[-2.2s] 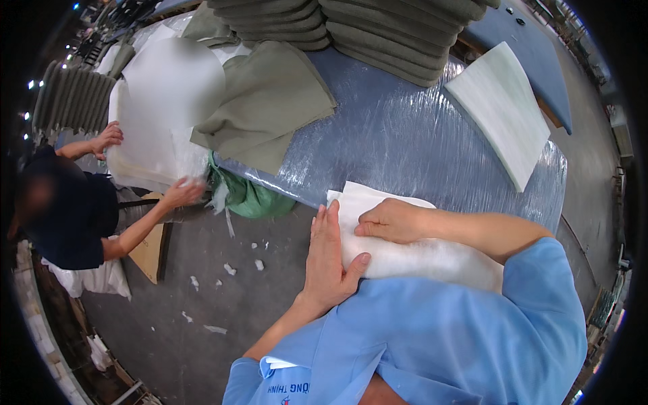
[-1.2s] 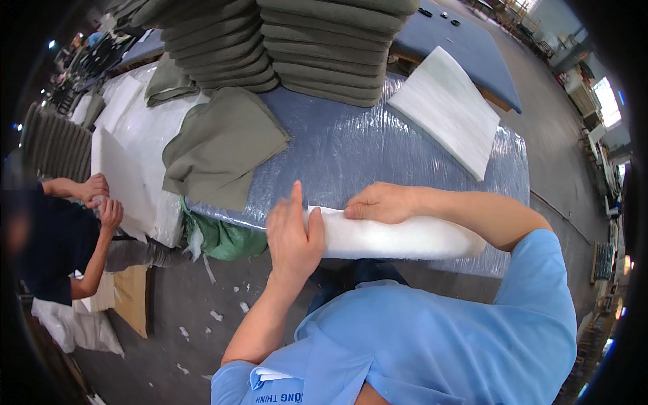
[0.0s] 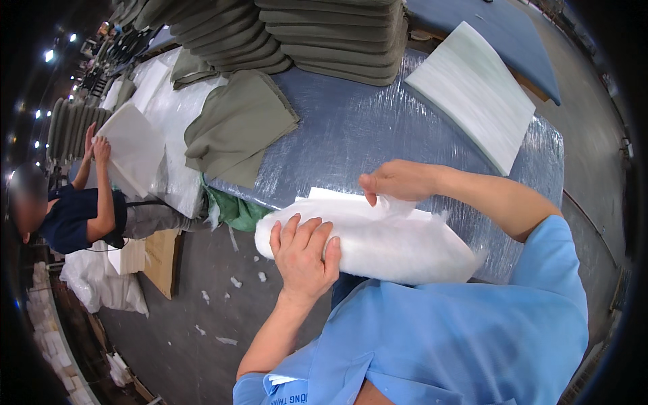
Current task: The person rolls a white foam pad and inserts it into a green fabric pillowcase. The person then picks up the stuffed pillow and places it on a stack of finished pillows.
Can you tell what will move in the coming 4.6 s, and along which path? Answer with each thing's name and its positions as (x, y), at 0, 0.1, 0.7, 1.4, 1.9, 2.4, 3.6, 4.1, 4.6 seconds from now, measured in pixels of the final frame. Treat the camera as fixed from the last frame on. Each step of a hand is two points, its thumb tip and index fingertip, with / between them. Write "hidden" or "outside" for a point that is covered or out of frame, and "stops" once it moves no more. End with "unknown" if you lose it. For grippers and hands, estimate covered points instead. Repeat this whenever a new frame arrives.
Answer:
white batting-wrapped foam pad: (370, 241) (371, 239) (364, 239) (381, 232) (374, 237) (385, 231) (400, 210) (403, 216) (397, 221)
left hand: (333, 240)/(329, 226) (334, 237)/(330, 223) (382, 262)/(385, 241) (385, 245)/(387, 227) (410, 264)/(411, 245) (406, 261)/(407, 242) (459, 247)/(440, 195) (454, 236)/(440, 214) (456, 264)/(459, 241)
right hand: (358, 188)/(372, 203) (361, 204)/(375, 215) (355, 225)/(369, 232) (412, 227)/(424, 229) (395, 232)/(409, 232) (413, 244)/(414, 239) (455, 224)/(457, 212) (435, 222)/(441, 228) (427, 229)/(427, 233)

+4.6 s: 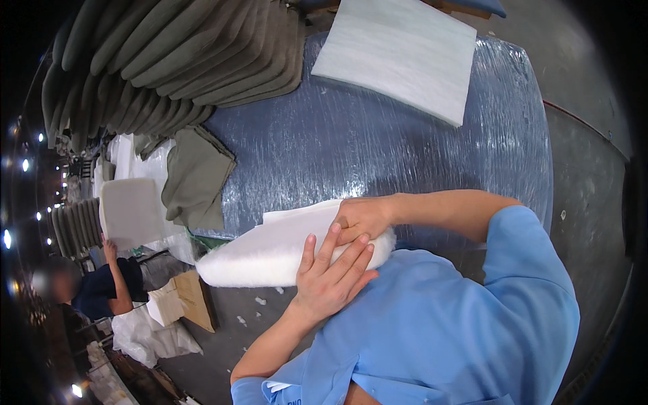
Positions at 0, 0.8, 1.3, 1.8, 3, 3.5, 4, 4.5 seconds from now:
white batting-wrapped foam pad: (294, 248) (291, 248) (288, 240) (261, 254) (263, 270) (260, 267) (258, 275) (263, 264)
left hand: (373, 271)/(368, 248) (374, 270)/(369, 247) (339, 252)/(342, 218) (220, 254)/(204, 222) (220, 251)/(214, 231) (198, 251)/(198, 242) (221, 252)/(222, 243) (223, 236)/(227, 225)
right hand: (329, 244)/(349, 240) (330, 241)/(333, 239) (396, 214)/(376, 187) (352, 286)/(354, 244) (211, 239)/(225, 232) (220, 229)/(238, 237) (272, 209)/(281, 208) (252, 267)/(263, 249)

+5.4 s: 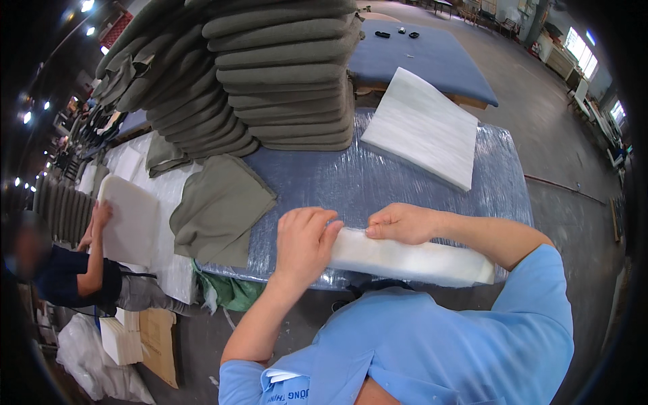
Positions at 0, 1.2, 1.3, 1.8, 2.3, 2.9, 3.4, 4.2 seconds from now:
white batting-wrapped foam pad: (390, 255) (394, 257) (394, 259) (398, 252) (406, 247) (414, 256) (415, 252) (396, 237)
left hand: (345, 228)/(336, 218) (388, 238)/(374, 239) (386, 236)/(371, 239) (385, 228)/(369, 233) (438, 254)/(432, 228) (432, 243)/(421, 251) (430, 238)/(418, 245) (457, 237)/(447, 237)
right hand: (366, 234)/(382, 243) (408, 240)/(416, 244) (418, 229)/(423, 233) (424, 245)/(433, 236) (425, 228)/(428, 237) (447, 252)/(448, 256) (454, 244)/(453, 247) (466, 243)/(462, 239)

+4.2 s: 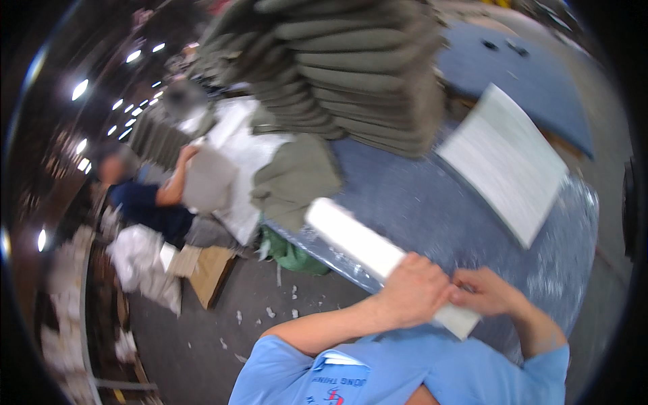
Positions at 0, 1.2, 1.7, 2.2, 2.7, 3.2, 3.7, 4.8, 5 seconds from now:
white batting-wrapped foam pad: (385, 260) (384, 254) (386, 254) (390, 256) (384, 256) (397, 265) (404, 271) (393, 275) (390, 268)
left hand: (444, 290)/(438, 285) (460, 289)/(458, 279) (467, 287)/(448, 288) (465, 290)/(450, 291) (462, 267)/(465, 257) (445, 319)/(456, 285) (446, 313)/(447, 253) (450, 308)/(444, 284) (452, 302)/(439, 289)
right hand: (448, 301)/(455, 295) (464, 301)/(468, 285) (478, 228)/(474, 237) (448, 255)/(445, 264) (458, 302)/(458, 269) (452, 296)/(454, 294) (443, 284)/(443, 295) (446, 291)/(448, 293) (462, 278)/(458, 282)

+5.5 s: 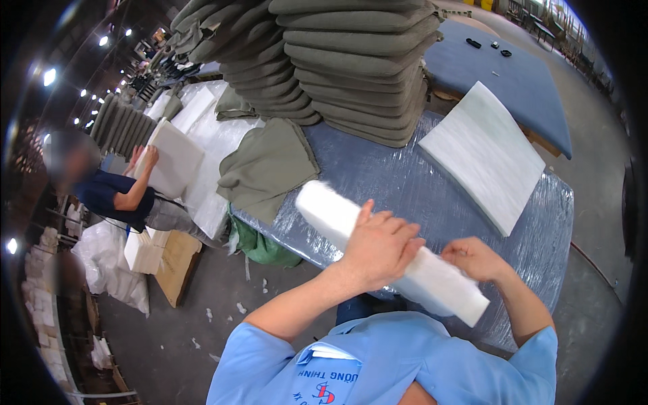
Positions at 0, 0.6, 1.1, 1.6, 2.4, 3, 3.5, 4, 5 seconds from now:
white batting-wrapped foam pad: (390, 253) (368, 245) (348, 270) (355, 293) (354, 216) (350, 239) stops
left hand: (412, 246)/(413, 225) (316, 197)/(330, 192) (302, 250)/(302, 207) (290, 235)/(301, 233) (318, 177)/(352, 174) (347, 245)/(342, 213) (341, 246)/(339, 217) stops
right hand: (443, 255)/(441, 261) (334, 189)/(347, 206) (342, 233)/(349, 241) (361, 241)/(363, 243) (360, 199)/(358, 181) (371, 223)/(363, 225) (357, 244)/(361, 251) (345, 239)/(349, 245) (348, 225)/(349, 228)

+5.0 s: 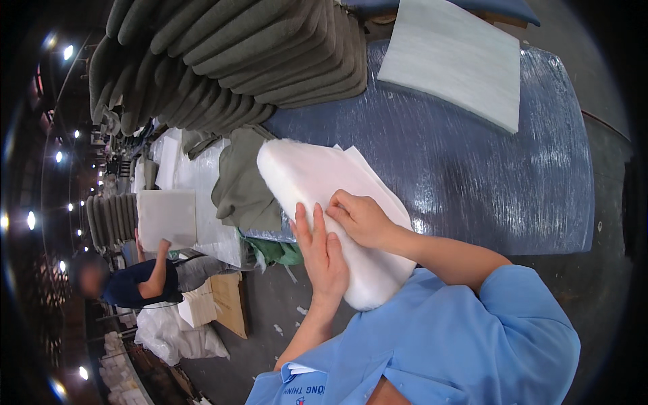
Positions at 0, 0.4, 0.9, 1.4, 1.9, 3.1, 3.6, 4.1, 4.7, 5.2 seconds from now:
white batting-wrapped foam pad: (338, 221) (339, 222) (334, 219) (340, 212) (340, 213) (346, 218) (345, 221) (343, 219) (348, 210) (337, 213)
left hand: (329, 237)/(320, 206) (292, 211)/(272, 191) (294, 189)/(274, 168) (298, 159)/(288, 143) (300, 162)/(289, 143) (276, 150)/(264, 140) (290, 157)/(260, 146) (287, 155)/(258, 146) (304, 189)/(316, 181) (308, 233)/(298, 205)
right hand: (334, 207)/(339, 208) (336, 184)/(339, 186) (335, 167)/(335, 166) (309, 156)/(315, 165) (324, 150)/(328, 160) (299, 155)/(305, 161) (299, 165)/(305, 170) (322, 159)/(329, 166) (319, 156)/(324, 160) (319, 176)/(308, 177)

